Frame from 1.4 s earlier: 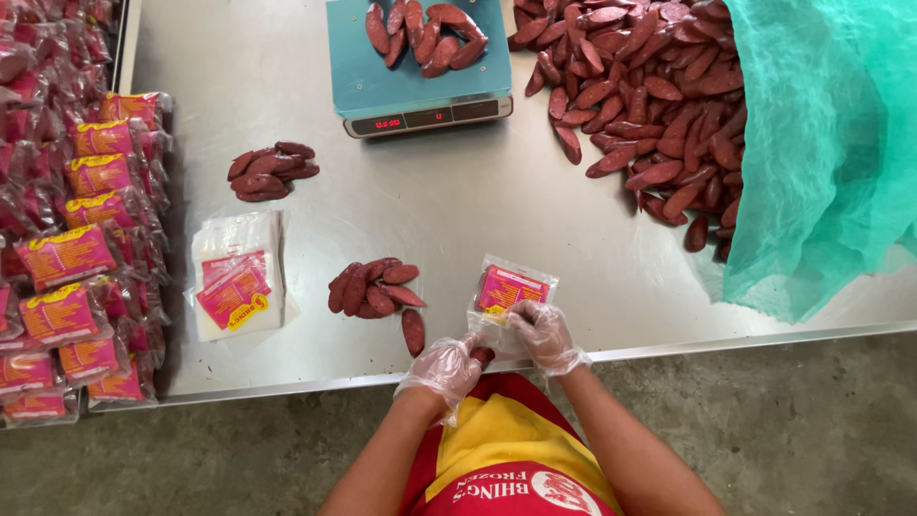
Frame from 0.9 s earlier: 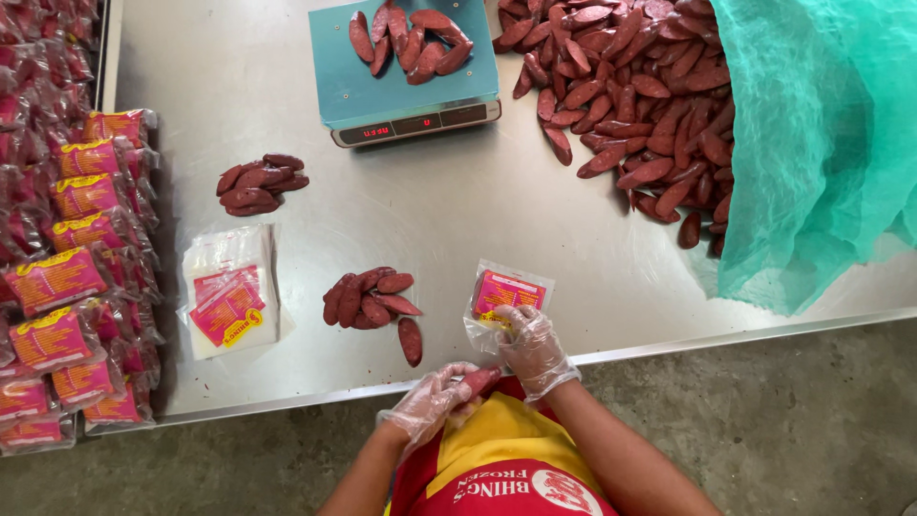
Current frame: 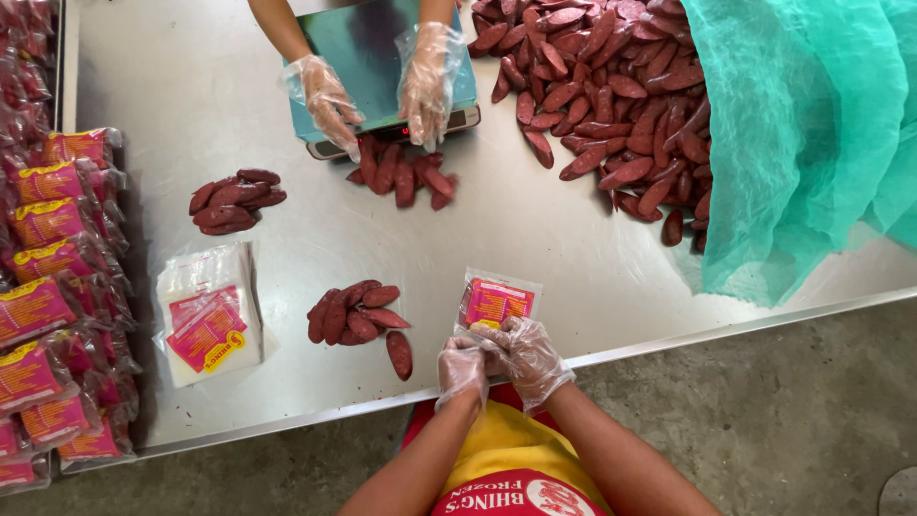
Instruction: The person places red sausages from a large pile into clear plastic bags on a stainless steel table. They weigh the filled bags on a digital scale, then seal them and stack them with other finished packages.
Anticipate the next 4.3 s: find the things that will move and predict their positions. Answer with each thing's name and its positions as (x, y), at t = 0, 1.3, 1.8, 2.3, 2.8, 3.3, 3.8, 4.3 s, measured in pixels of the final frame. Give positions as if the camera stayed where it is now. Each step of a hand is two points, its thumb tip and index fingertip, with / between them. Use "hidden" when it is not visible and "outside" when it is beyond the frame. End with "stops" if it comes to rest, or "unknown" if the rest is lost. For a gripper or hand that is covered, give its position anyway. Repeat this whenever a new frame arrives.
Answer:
clear bag with pink label, containing sausage slices: (496, 310) (494, 313) (494, 310) (524, 309) (526, 314) (529, 327) (518, 327) (515, 327)
red sausage slice: hidden (457, 370) (485, 354) hidden hidden hidden hidden hidden
red sausage slice: hidden hidden hidden hidden hidden hidden (338, 326) (494, 379)
left hand: (482, 348)/(477, 346) (456, 367)/(457, 373) (478, 353)/(482, 347) (509, 339)/(513, 342) (514, 353)/(516, 364) (315, 320)/(310, 301) (339, 337)/(327, 334) (481, 386)/(483, 374)
right hand: (489, 351)/(474, 328) (507, 348)/(502, 323) (513, 355)/(497, 320) (506, 363)/(491, 324) (513, 366)/(507, 323) (560, 351)/(542, 331) (551, 331)/(542, 330) (547, 340)/(534, 331)

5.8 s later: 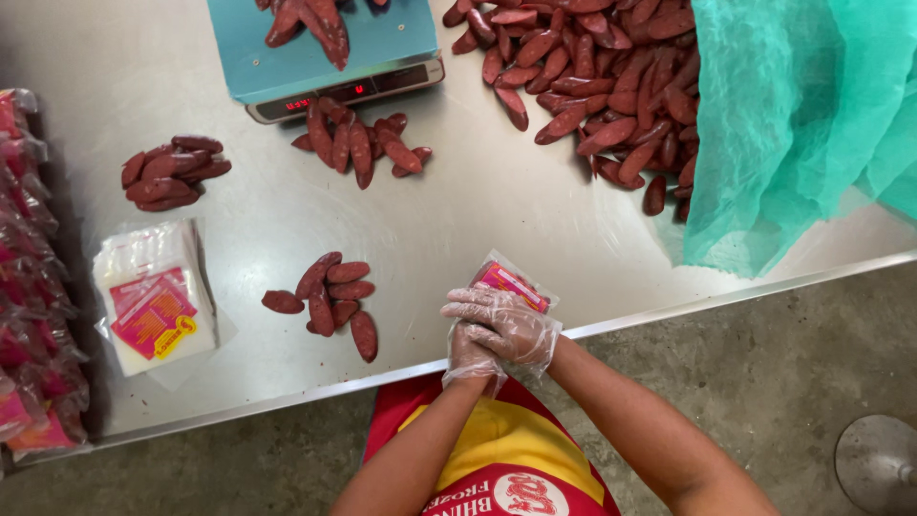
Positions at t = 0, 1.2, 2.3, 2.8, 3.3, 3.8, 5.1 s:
clear bag with pink label, containing sausage slices: (512, 291) (488, 312) (495, 304) (486, 303) (496, 298) (495, 296) (499, 304)
left hand: (494, 321)/(497, 308) (308, 322)/(292, 310) (462, 332)/(455, 345) (331, 267)/(338, 268) (459, 346)/(449, 352) (423, 321)/(431, 321) (496, 344)/(502, 352)
right hand: (469, 335)/(450, 310) (479, 352)/(487, 311) (477, 344)/(475, 324) (466, 329)/(464, 301) (466, 330)/(463, 304) (466, 332)/(462, 309) (487, 351)/(483, 329)

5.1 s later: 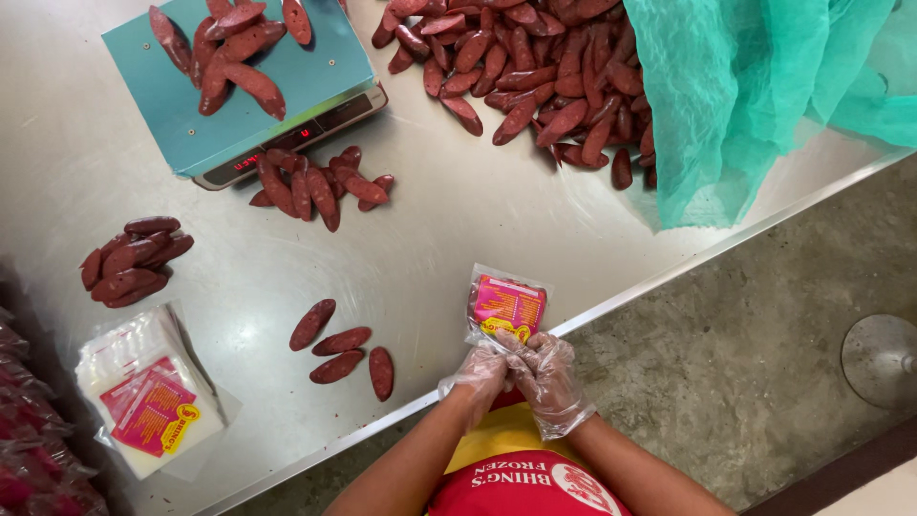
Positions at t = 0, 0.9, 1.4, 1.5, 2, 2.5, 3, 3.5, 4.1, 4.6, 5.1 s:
red sausage slice: (381, 373) (451, 381) hidden hidden hidden hidden hidden hidden hidden hidden hidden
red sausage slice: (337, 367) (337, 367) (337, 367) (337, 367) (335, 372) (370, 373) (483, 373) hidden hidden hidden hidden
red sausage slice: (342, 341) (342, 341) (342, 341) (342, 341) (342, 341) (342, 341) (342, 341) (342, 341) (356, 334) (389, 360) hidden
left hand: (513, 348)/(520, 354) (449, 399)/(448, 379) (499, 339)/(507, 335) (495, 340)/(500, 339) (337, 389)/(319, 362) (387, 379)/(385, 378) (471, 393)/(479, 365) (504, 340)/(509, 336) (360, 348)/(366, 319) (405, 372)/(390, 360) (495, 369)/(491, 341)
right hand: (509, 360)/(498, 339) (508, 356)/(500, 336) (504, 360)/(495, 337) (505, 359)/(494, 337) (517, 360)/(515, 320) (506, 361)/(505, 339) (509, 359)/(503, 336) (511, 360)/(499, 340) (528, 354)/(520, 335) (495, 356)/(494, 328) (498, 351)/(486, 331)

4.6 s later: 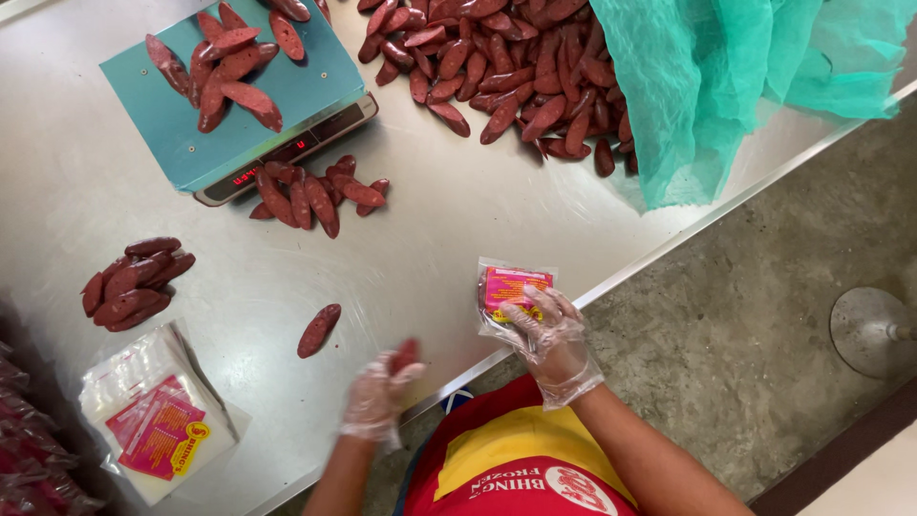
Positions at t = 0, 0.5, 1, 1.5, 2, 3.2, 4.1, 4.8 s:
clear bag with pink label, containing sausage slices: (514, 298) (518, 292) (517, 292) (515, 299) (512, 302) (514, 294) (492, 327) (488, 343)
red sausage slice: (318, 330) (318, 330) (318, 330) (333, 316) (424, 360) hidden hidden hidden
left hand: (421, 364)/(405, 355) (510, 352)/(502, 327) (488, 317)/(502, 308) (359, 332)/(343, 307) (409, 366)/(417, 360) (499, 314)/(488, 291) (459, 328)/(472, 314) (471, 331)/(483, 341)
right hand: (509, 337)/(506, 309) (512, 333)/(498, 314) (508, 332)/(494, 313) (513, 337)/(509, 306) (513, 336)/(508, 315) (526, 336)/(524, 292) (519, 321)/(503, 293) (520, 316)/(478, 314)

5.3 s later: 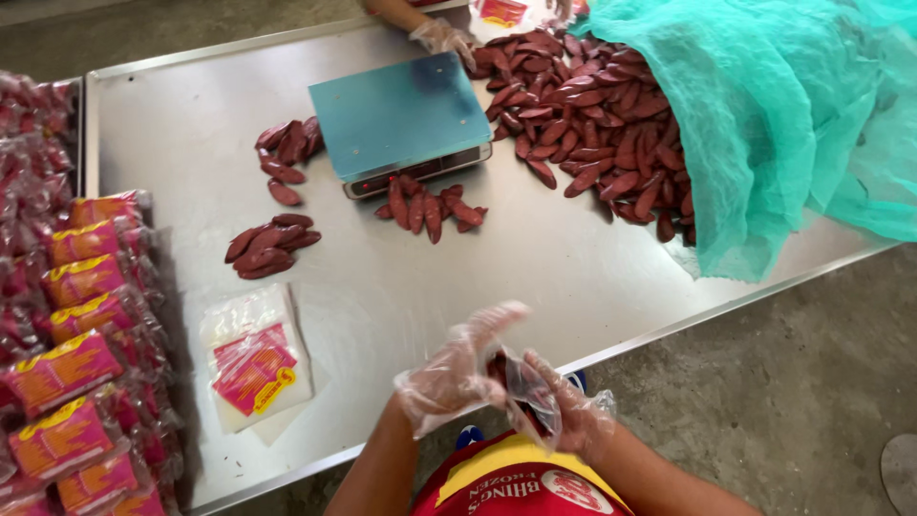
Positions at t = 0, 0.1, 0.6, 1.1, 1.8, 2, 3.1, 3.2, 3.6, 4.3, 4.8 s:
clear bag with pink label, containing sausage slices: (523, 396) (520, 411) (479, 387) (470, 372) (496, 364) (488, 362) (123, 317) (39, 288) (42, 268) (42, 287) (42, 287)
small bunch of red sausage slices: (269, 245) (269, 245) (269, 245) (269, 245) (269, 245) (269, 245) (269, 245) (269, 245) (269, 245) (361, 269) (385, 350)
left hand: (497, 393)/(512, 334) (512, 389)/(529, 376) (451, 343)/(474, 354) (455, 364)/(455, 373) (486, 375)/(484, 340) (475, 393)/(463, 366) (161, 339)/(176, 312) (80, 319)/(86, 286) (81, 284)/(88, 260) (394, 265)/(389, 251) (349, 293)/(320, 280)
right hand: (530, 350)/(496, 369) (529, 367)/(489, 364) (489, 356)/(485, 353) (487, 367)/(484, 370) (489, 344)/(485, 339) (486, 379)/(474, 346) (391, 368)/(392, 355) (395, 360)/(393, 353) (392, 356)/(390, 352) (426, 318)/(434, 312) (402, 345)/(402, 310)

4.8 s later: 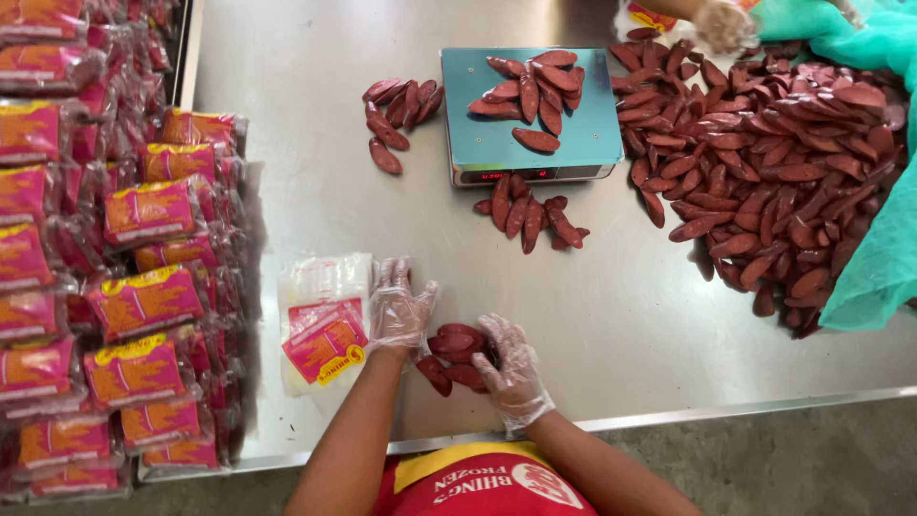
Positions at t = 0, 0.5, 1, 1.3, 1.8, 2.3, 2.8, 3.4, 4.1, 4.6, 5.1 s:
empty clear bag with pink label: (327, 347) (338, 336) (353, 336) (396, 329) (478, 298) (496, 265) (570, 290) (580, 343) (569, 348) (580, 344) (583, 341)
red sausage slice: hidden hidden hidden hidden hidden hidden (439, 397) (457, 425) (505, 422) (535, 342) (511, 361)
left hand: (435, 287)/(406, 262) (383, 355)/(361, 329) (365, 353)/(362, 344) (408, 358)/(390, 322) (440, 322)/(445, 296) (470, 304)/(494, 283) (422, 390)/(414, 386) (442, 422)/(434, 437) (521, 438)/(512, 418) (542, 356)/(532, 337) (519, 375)/(502, 358)
right hand: (478, 358)/(487, 323) (453, 365)/(449, 334) (419, 359)/(413, 336) (405, 358)/(406, 358) (467, 329)/(451, 329) (531, 284)/(517, 276) (582, 308)/(569, 293) (548, 360)/(547, 341) (547, 365)/(550, 362) (562, 365)/(573, 318) (563, 359)/(563, 327)

